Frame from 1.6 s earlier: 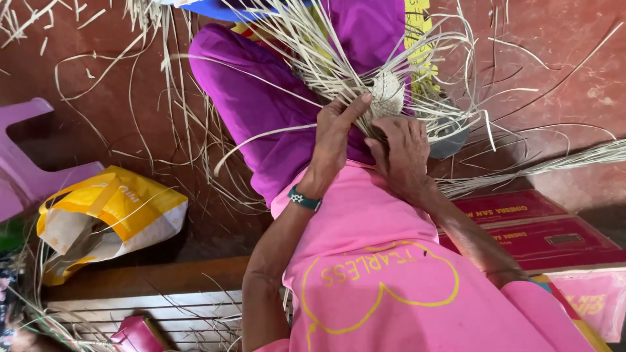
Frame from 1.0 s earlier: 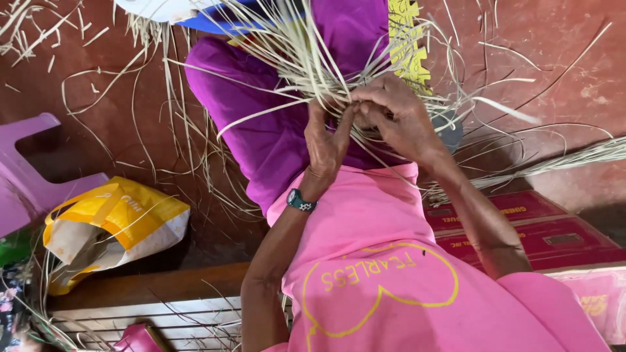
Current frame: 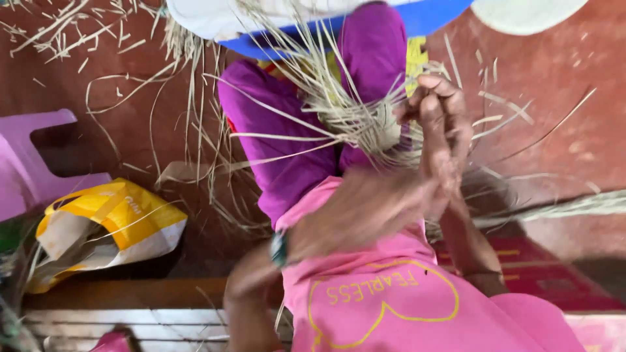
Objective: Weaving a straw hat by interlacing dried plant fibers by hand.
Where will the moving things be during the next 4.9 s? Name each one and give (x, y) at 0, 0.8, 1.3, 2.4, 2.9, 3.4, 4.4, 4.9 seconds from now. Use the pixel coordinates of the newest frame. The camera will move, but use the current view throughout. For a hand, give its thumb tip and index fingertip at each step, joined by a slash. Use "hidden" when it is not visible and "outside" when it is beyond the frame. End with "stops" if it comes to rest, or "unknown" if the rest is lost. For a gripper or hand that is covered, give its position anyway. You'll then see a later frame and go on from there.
partly woven straw hat: (379, 127) (379, 127) (379, 127) (379, 127) (379, 127) (379, 127) (371, 123) (365, 131)
left hand: (399, 170)/(405, 144) (572, 4)/outside (580, 35)/outside (535, 37)/outside (491, 27)/(499, 14) (447, 28)/(458, 27) (345, 133)/(340, 135) (346, 138)/(350, 139)
right hand: (410, 112)/(403, 93) (462, 100)/(407, 84) (472, 111)/(414, 92) (429, 123)/(375, 109) (413, 119)/(359, 105) (403, 122)/(351, 99) (374, 135)/(374, 127) (369, 139)/(351, 132)

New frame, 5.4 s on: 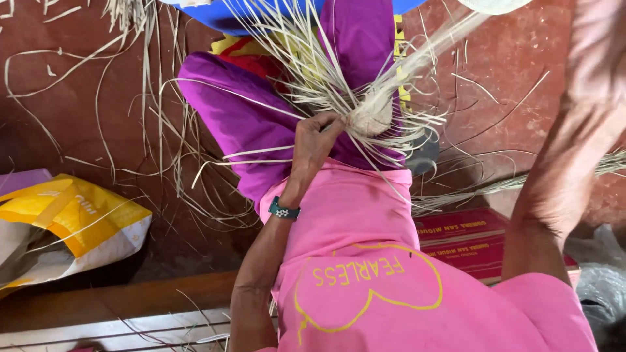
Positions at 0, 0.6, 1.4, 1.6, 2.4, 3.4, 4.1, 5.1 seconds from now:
left hand: (344, 121)/(347, 130) (351, 126)/(353, 120) (344, 126)/(353, 116) (349, 115)/(350, 105) (351, 122)/(362, 122) (360, 121)/(366, 113) (362, 114)/(367, 105) (359, 110)/(354, 120)
right hand: (609, 26)/(615, 18) (352, 119)/(347, 110) (355, 116)/(348, 103) (355, 115)/(348, 103) (357, 116)/(356, 110) (372, 112)/(369, 107) (363, 103)/(365, 92) (370, 93)/(370, 86)

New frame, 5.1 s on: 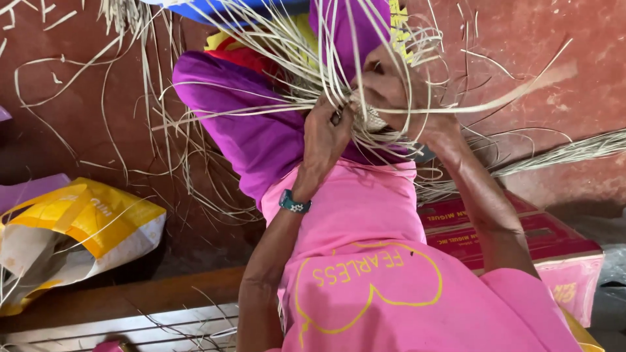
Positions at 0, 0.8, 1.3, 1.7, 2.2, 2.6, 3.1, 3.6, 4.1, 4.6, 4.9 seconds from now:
long dried straw strand: hidden hidden hidden hidden hidden hidden hidden outside outside (330, 6) (331, 4)
left hand: (351, 107)/(346, 118) (359, 108)/(350, 113) (356, 103)/(344, 112) (360, 102)/(344, 113) (276, 3)/(273, 26) (293, 84)/(299, 97) (345, 113)/(320, 128) (313, 121)/(304, 139) (300, 124)/(297, 131) (309, 101)/(307, 83) (294, 105)/(293, 88)
right hand: (361, 88)/(361, 81) (344, 143)/(365, 105) (572, 121)/outside (338, 168)/(358, 111) (332, 167)/(355, 111) (330, 161)/(358, 111) outside outside outside (403, 32)/(398, 12) (355, 54)/(345, 35)

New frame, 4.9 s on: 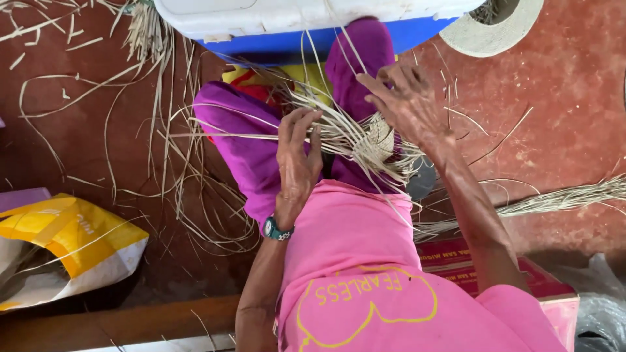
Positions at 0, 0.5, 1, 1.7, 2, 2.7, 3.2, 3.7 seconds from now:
long dried straw strand: (354, 54) (360, 57) (366, 111) (361, 134) (352, 142) hidden hidden hidden
left hand: (317, 128)/(320, 113) (346, 112)/(355, 93) (372, 132)/(372, 123) (358, 147)/(360, 147) (344, 142)/(346, 142) (97, 125)/(96, 126) (348, 158)/(341, 138) (346, 148)/(349, 141)
right hand: (369, 94)/(362, 78) (377, 88)/(377, 87) (373, 129)/(375, 128) (368, 143)/(363, 146) (363, 148)/(359, 153) (455, 197)/(448, 189) (373, 146)/(373, 142) (379, 137)/(376, 133)

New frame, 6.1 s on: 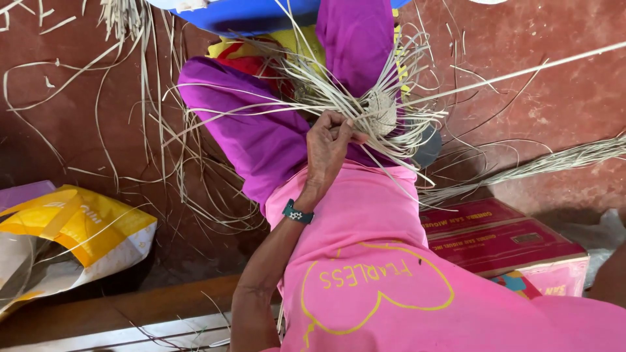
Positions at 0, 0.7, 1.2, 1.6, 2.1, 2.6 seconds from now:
partly woven straw hat: (378, 113) (371, 120) (362, 121) (363, 120) (365, 122) (366, 127)
right hand: (581, 52)/(579, 54) (358, 133)/(343, 124) (347, 129)/(331, 110) (348, 121)/(337, 112) (343, 125)/(343, 106) (357, 129)/(352, 120)

